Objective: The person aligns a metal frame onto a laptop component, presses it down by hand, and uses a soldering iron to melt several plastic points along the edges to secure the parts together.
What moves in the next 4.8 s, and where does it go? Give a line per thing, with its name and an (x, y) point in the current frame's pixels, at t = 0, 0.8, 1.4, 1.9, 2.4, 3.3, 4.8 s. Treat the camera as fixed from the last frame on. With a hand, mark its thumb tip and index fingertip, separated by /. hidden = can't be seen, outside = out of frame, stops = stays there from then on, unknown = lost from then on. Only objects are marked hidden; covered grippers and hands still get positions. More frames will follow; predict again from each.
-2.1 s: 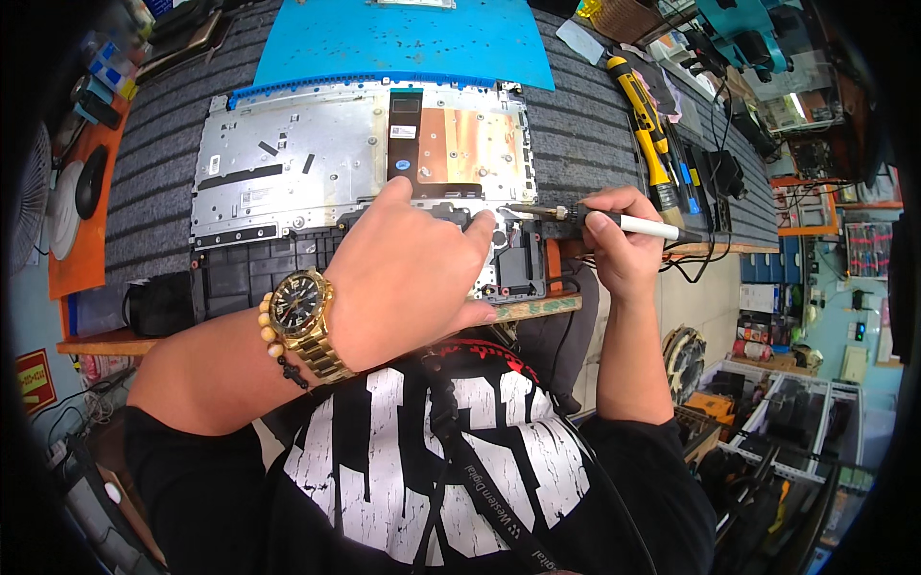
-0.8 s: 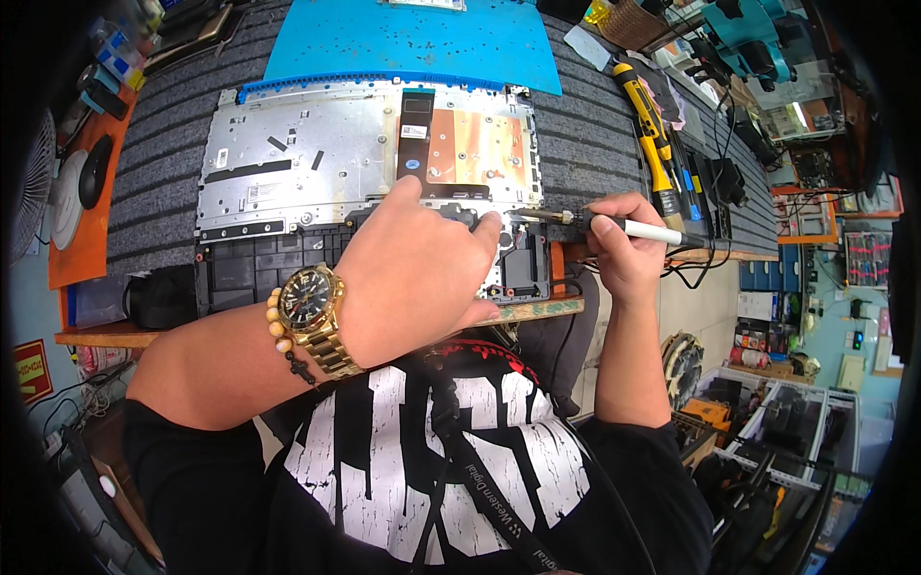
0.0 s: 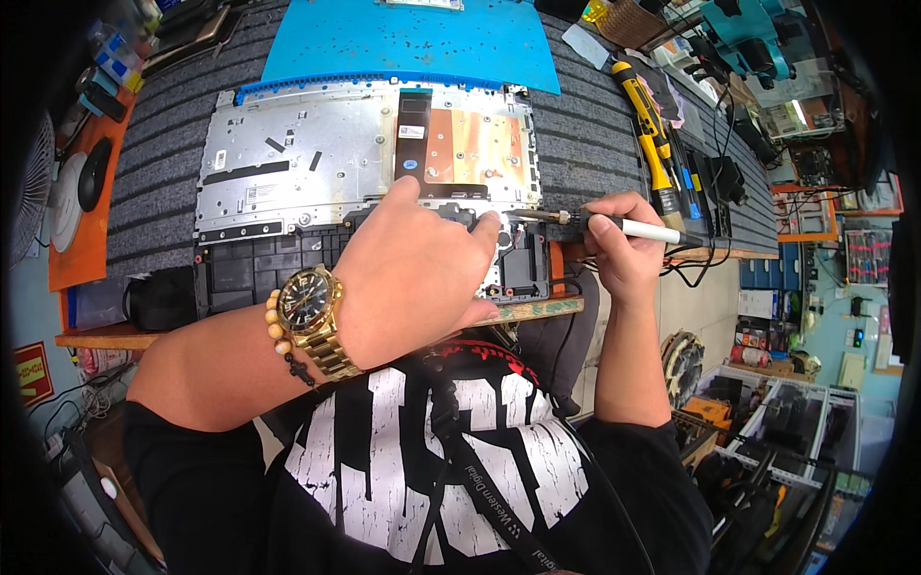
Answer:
white-handled soldering iron: (597, 221) (609, 208) (664, 193) (660, 95) (601, 77) (591, 72) (563, 55)
left hand: (480, 315)/(478, 229) (479, 312)/(480, 227) (479, 310)/(486, 224) (478, 308)/(480, 228) (479, 309)/(478, 234) (488, 308)/(507, 223) (496, 308)/(505, 224)
right hand: (590, 217)/(593, 209) (554, 279)/(572, 217) (640, 216)/(640, 158) (679, 93)/(661, 71) (596, 73)/(598, 62) (577, 68)/(580, 55) (551, 47)/(549, 45)

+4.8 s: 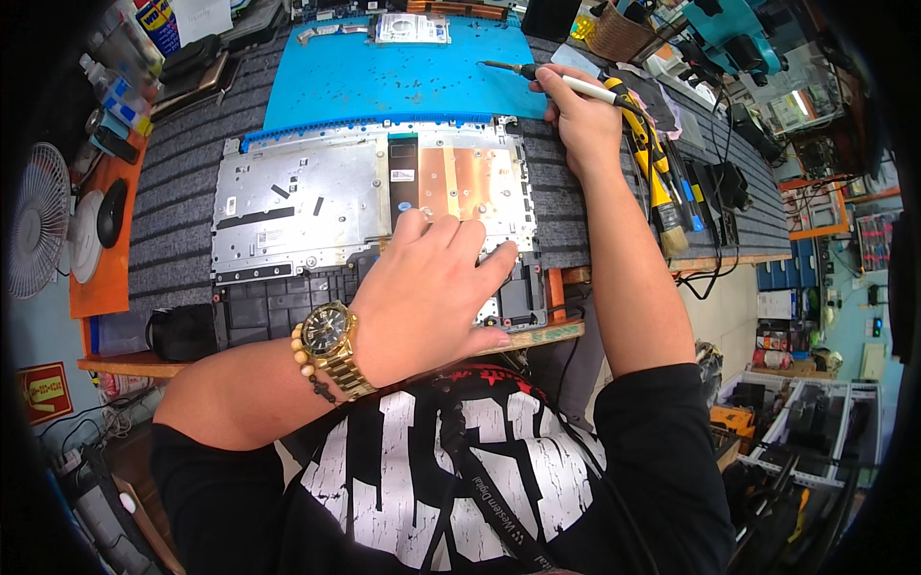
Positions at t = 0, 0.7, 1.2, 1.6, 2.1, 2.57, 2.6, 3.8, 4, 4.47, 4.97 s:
white-handled soldering iron: (551, 78) (599, 98) (615, 235) (611, 243) (607, 246) stops
right hand: (538, 71)/(538, 69) (596, 91)/(592, 87) (612, 232)/(618, 221) (605, 239)/(614, 228) (600, 241)/(607, 232) (599, 243)/(605, 234) (599, 243)/(606, 234) (600, 243)/(608, 235) stops

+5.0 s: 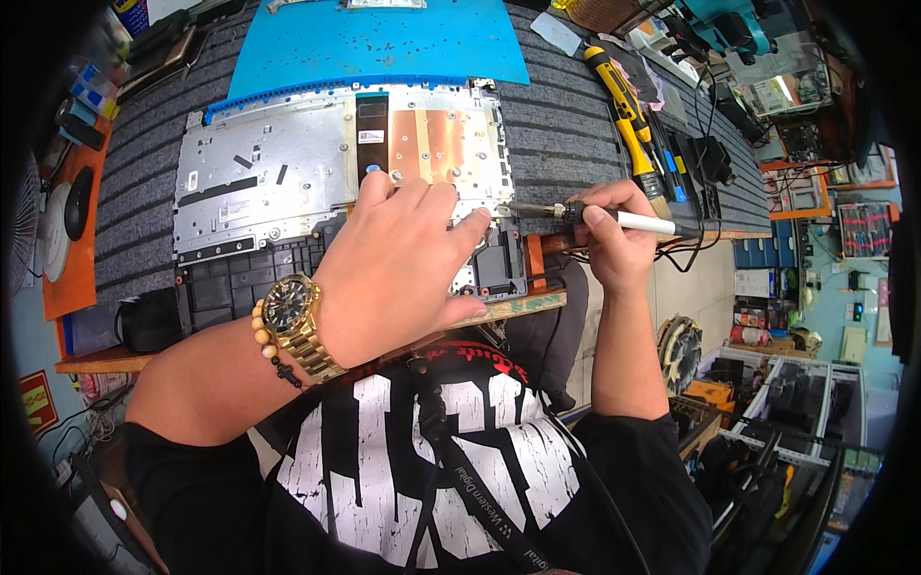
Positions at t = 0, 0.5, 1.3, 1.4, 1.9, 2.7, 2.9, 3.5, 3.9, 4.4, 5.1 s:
white-handled soldering iron: (590, 214) (589, 209) (588, 211) (586, 211) (615, 205) (558, 203) (621, 175) (592, 148) (609, 143) (624, 149) (627, 152)
right hand: (584, 210)/(592, 202) (584, 203)/(592, 198) (582, 204)/(589, 199) (582, 205)/(589, 200) (574, 229)/(585, 193) (511, 314)/(530, 210) (557, 212)/(580, 146) (555, 149)/(567, 121) (583, 139)/(583, 120) (609, 138)/(602, 116) (613, 142)/(604, 119)

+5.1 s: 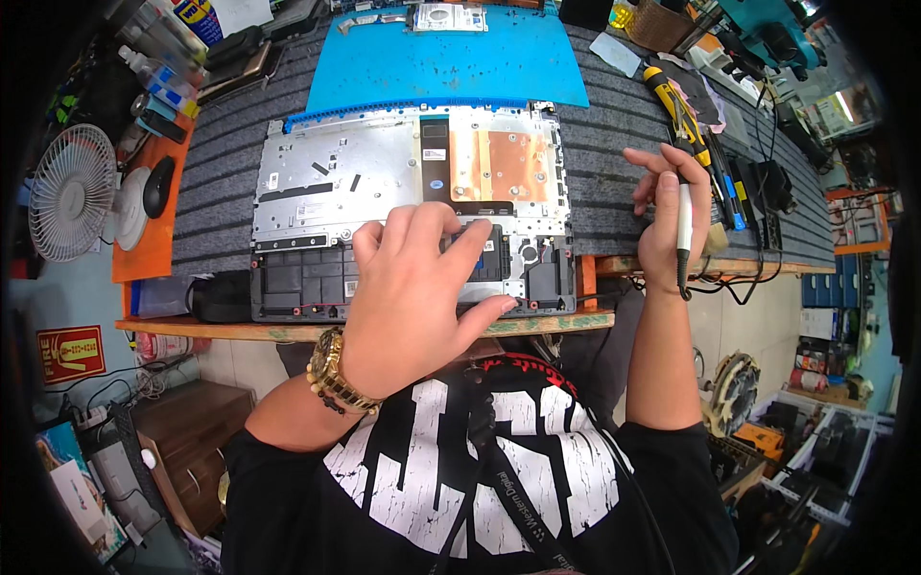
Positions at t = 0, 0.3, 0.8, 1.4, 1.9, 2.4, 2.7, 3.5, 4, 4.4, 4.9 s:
white-handled soldering iron: (682, 181) (685, 182) (686, 182) (688, 182) (704, 185) (641, 73) (602, 61) (578, 59) (583, 60) (607, 65) (661, 176)
left hand: (496, 305)/(483, 232) (510, 301)/(500, 234) (483, 239)/(491, 208) (493, 207)/(514, 163) (493, 211)/(491, 167) (502, 210)/(501, 196) (505, 213)/(500, 203) (501, 215)/(494, 203) (501, 214)/(493, 200) (498, 211)/(489, 196) (492, 192)/(486, 201)
right hand: (668, 170)/(660, 147) (671, 173)/(663, 148) (672, 171)/(663, 146) (677, 169)/(666, 145) (717, 184)/(710, 138) (628, 70)/(629, 59) (583, 52)/(585, 48) (563, 52)/(565, 52) (570, 50)/(569, 51) (599, 54)/(597, 56) (660, 167)/(659, 159)

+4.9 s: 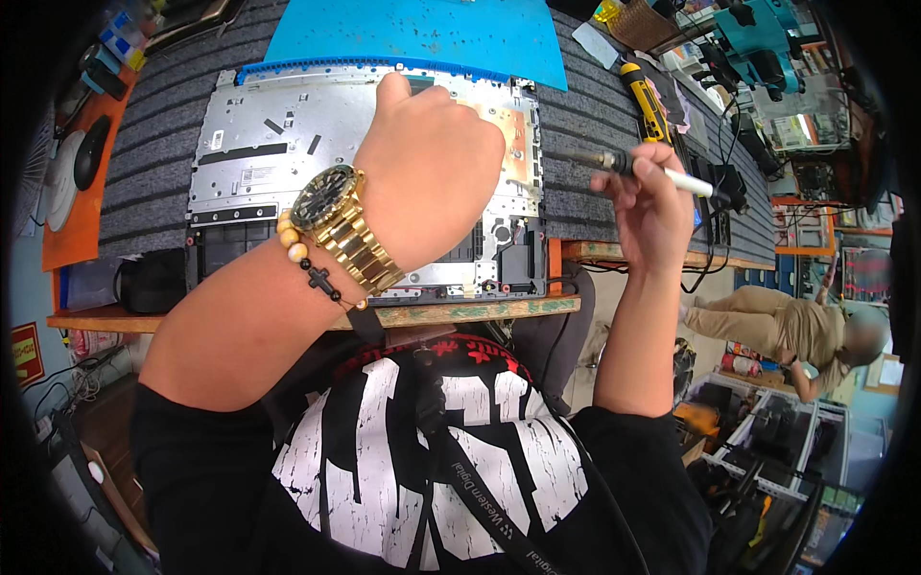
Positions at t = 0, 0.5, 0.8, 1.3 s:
white-handled soldering iron: (636, 168) (592, 215) stops
right hand: (637, 159)/(636, 151) (586, 207)/(592, 197) (581, 208)/(587, 198) (577, 210)/(583, 201)

